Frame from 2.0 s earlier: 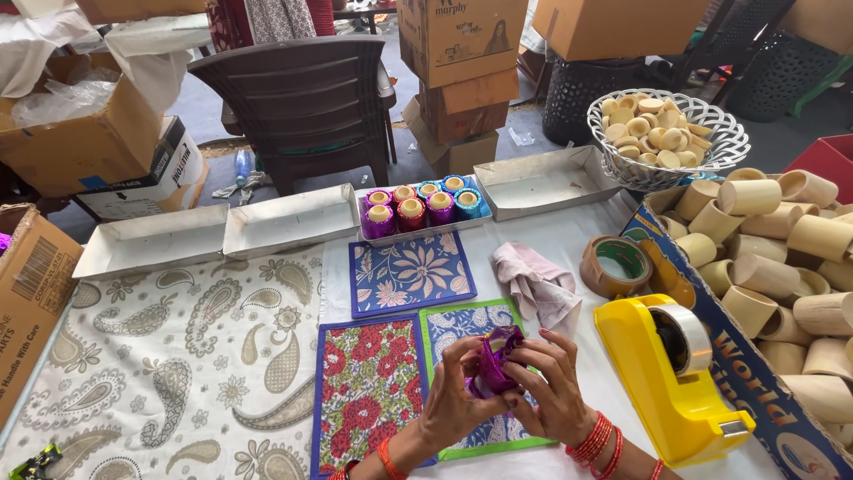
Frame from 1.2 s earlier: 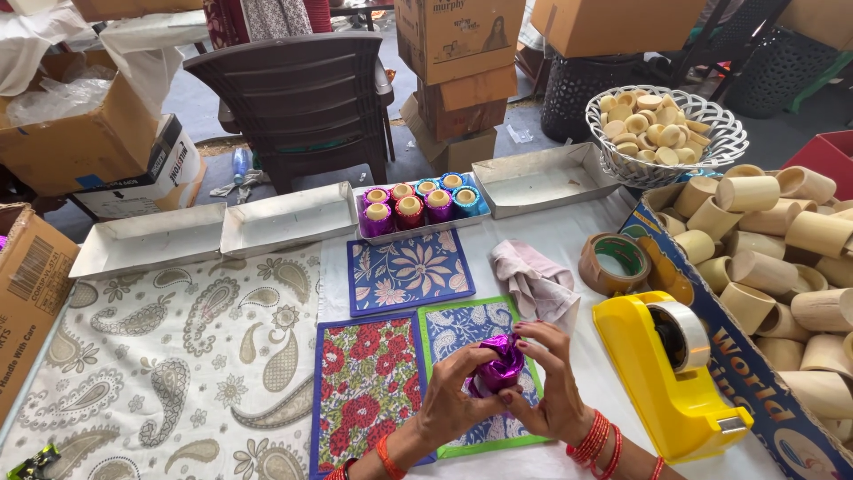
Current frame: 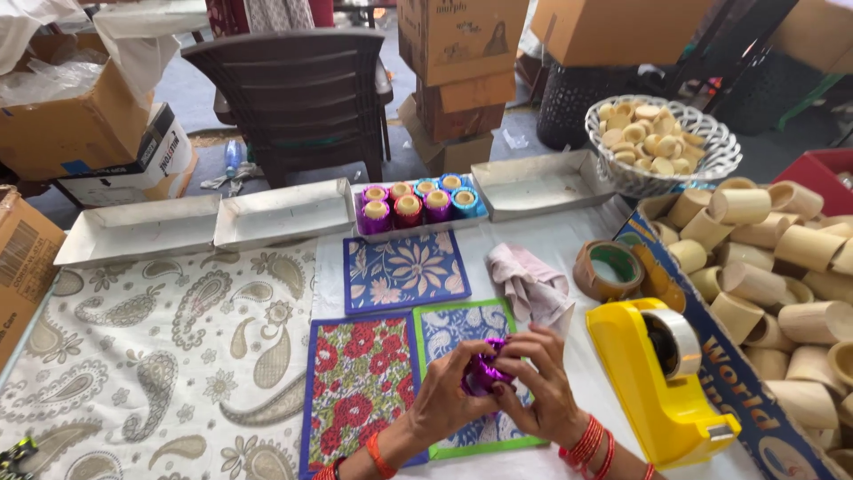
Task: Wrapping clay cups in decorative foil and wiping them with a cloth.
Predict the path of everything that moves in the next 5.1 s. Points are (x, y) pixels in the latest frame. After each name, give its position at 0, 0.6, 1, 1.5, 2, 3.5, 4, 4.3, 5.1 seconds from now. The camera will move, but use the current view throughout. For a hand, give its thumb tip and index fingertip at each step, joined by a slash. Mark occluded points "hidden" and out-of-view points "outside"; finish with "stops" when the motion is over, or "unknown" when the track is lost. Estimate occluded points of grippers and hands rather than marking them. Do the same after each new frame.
cup wrapped in purple foil: (485, 372) (494, 366) (489, 368) (502, 376) (514, 379) (492, 379) (489, 380) (489, 378) (491, 385)
small round beige lid: hidden hidden hidden hidden hidden (521, 360) (505, 369) (503, 369) (507, 379)
left hand: (506, 395)/(488, 351) (515, 394)/(484, 335) (493, 361)/(478, 334) (502, 372)/(491, 346) (517, 389)/(500, 355) (512, 400)/(481, 345) (514, 399)/(482, 342) (515, 400)/(482, 342) (515, 409)/(484, 343)
right hand: (498, 387)/(496, 364) (504, 388)/(503, 350) (530, 344)/(528, 316) (698, 187)/(702, 161) (674, 122)/(693, 111) (534, 380)/(506, 340) (520, 386)/(492, 353) (517, 383)/(491, 352) (519, 385)/(497, 374)

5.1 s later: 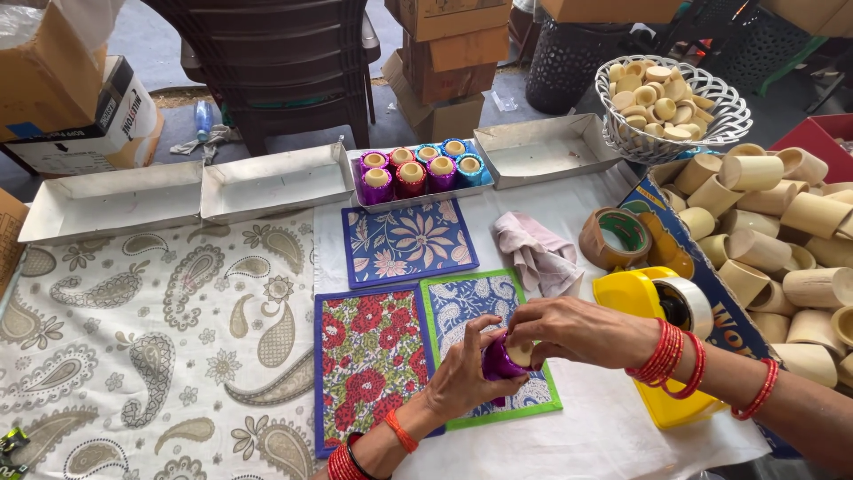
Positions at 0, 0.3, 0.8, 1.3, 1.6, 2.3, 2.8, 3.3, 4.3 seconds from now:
cup wrapped in purple foil: (503, 359) (501, 358) (495, 345) (490, 338) (490, 340) (490, 341) (491, 334) (467, 317) (476, 319)
small round beige lid: (521, 352) (519, 351) (505, 330) (501, 324) (500, 326) (500, 327) (500, 322) (485, 311) (458, 291)
left hand: (526, 381)/(494, 317) (525, 381)/(497, 317) (521, 361)/(482, 308) (517, 355)/(478, 304) (518, 358)/(481, 311) (515, 358)/(482, 310) (516, 350)/(478, 306) (459, 302)/(444, 286) (481, 314)/(458, 277)
right hand: (533, 358)/(511, 348) (531, 361)/(516, 348) (534, 360)/(493, 314) (516, 360)/(502, 315) (528, 353)/(502, 321) (531, 355)/(499, 321) (518, 344)/(521, 295) (502, 327)/(496, 279) (490, 329)/(489, 289)

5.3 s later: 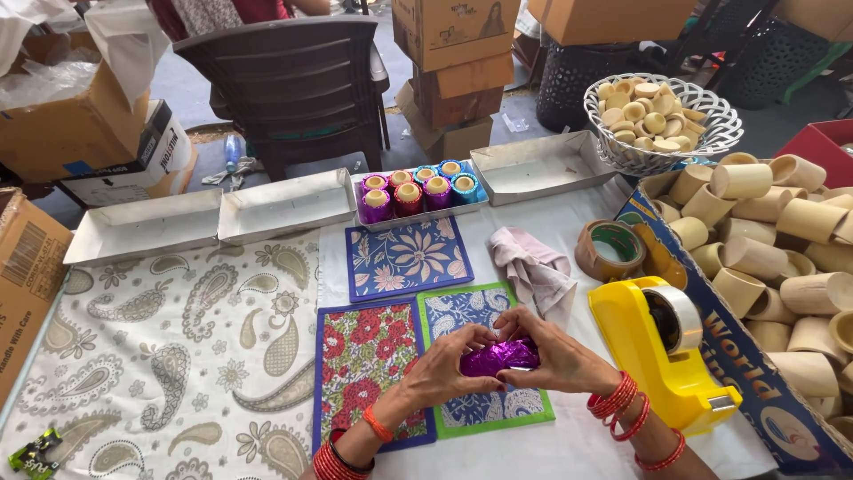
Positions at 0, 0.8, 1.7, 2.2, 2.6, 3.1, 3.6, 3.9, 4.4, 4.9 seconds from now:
cup wrapped in purple foil: (498, 359) (487, 320) (485, 342) (487, 347) (479, 345) (480, 346) (481, 345) (481, 348) (475, 341) (484, 352)
left hand: (502, 391)/(494, 339) (487, 341)/(478, 306) (508, 364)/(484, 323) (512, 367)/(484, 328) (503, 360)/(476, 324) (507, 361)/(485, 323) (507, 362)/(485, 323) (508, 364)/(487, 328) (500, 354)/(476, 323) (509, 369)/(489, 330)
right hand: (502, 382)/(497, 328) (493, 345)/(492, 307) (505, 336)/(513, 315) (504, 339)/(517, 330) (509, 350)/(508, 334) (504, 340)/(508, 294) (502, 349)/(495, 333) (503, 345)/(500, 323) (513, 346)/(507, 315) (513, 353)/(492, 333)

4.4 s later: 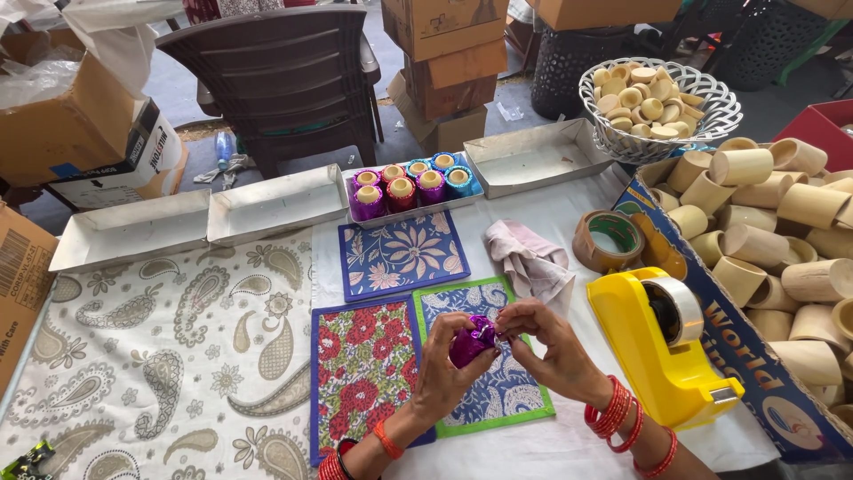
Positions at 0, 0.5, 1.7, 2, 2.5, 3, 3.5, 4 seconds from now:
left hand: (498, 355)/(473, 324) (507, 370)/(486, 331) (492, 361)/(463, 315) (492, 370)/(481, 341) (483, 357)/(477, 340) (490, 361)/(473, 326) (487, 353)/(479, 334) (489, 354)/(483, 335)
right hand: (511, 347)/(504, 316) (511, 354)/(489, 335) (506, 358)/(485, 344) (503, 374)/(504, 343) (495, 355)/(481, 329) (500, 349)/(485, 337) (494, 346)/(487, 337) (584, 364)/(583, 343)

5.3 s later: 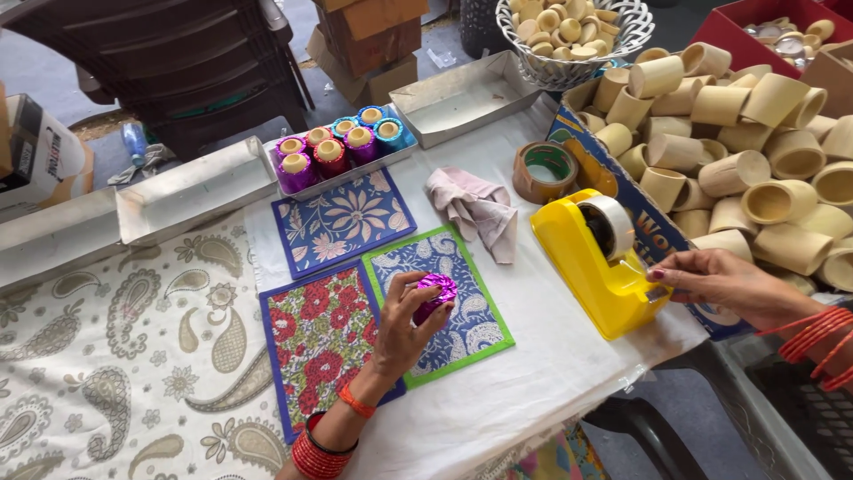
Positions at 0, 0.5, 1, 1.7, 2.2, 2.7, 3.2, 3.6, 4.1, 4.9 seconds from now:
cup wrapped in purple foil: (433, 296) (434, 299) (433, 300) (431, 301) (432, 303) (432, 301) (434, 300) (448, 308) stops
strip of clear tape: (637, 269) (652, 267) (664, 285) (667, 311) (668, 315) (609, 312) (540, 309) (477, 306) (470, 316) (478, 309)
left hand: (450, 308)/(440, 289) (452, 309)/(444, 289) (451, 310)/(443, 290) (452, 311)/(441, 290) (451, 313)/(441, 293) (451, 313)/(441, 292) (455, 319)/(444, 298) (469, 331)/(462, 308) stops
right hand: (663, 278)/(650, 281) (671, 278)/(667, 289) (693, 306)/(697, 292) (686, 318)/(668, 319) (680, 321)/(663, 326) (665, 338)/(652, 346) (606, 355)/(595, 362) (501, 307)/(488, 309) (489, 312)/(481, 309) (492, 310)/(487, 301)

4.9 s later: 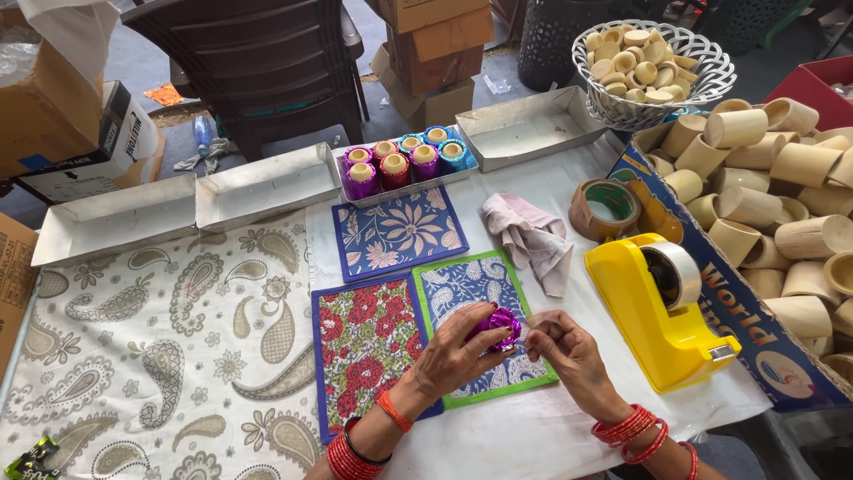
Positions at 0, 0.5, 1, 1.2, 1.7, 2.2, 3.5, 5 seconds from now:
cup wrapped in purple foil: (496, 331) (497, 331) (499, 336) (501, 338) (501, 338) (503, 338) (484, 326) (481, 314)
small round beige lid: hidden hidden hidden hidden hidden hidden (482, 353) (481, 332)
left hand: (509, 357)/(506, 332) (510, 358)/(506, 332) (511, 361)/(508, 335) (511, 363)/(511, 339) (513, 366)/(514, 339) (515, 367)/(512, 337) (478, 312)/(485, 300) (460, 293)/(479, 292)
right hand: (535, 337)/(529, 326) (529, 345)/(531, 301) (524, 341)/(518, 314) (524, 340)/(514, 318) (527, 339)/(521, 321) (528, 341)/(519, 324) (519, 318)/(520, 288) (486, 345)/(474, 312)

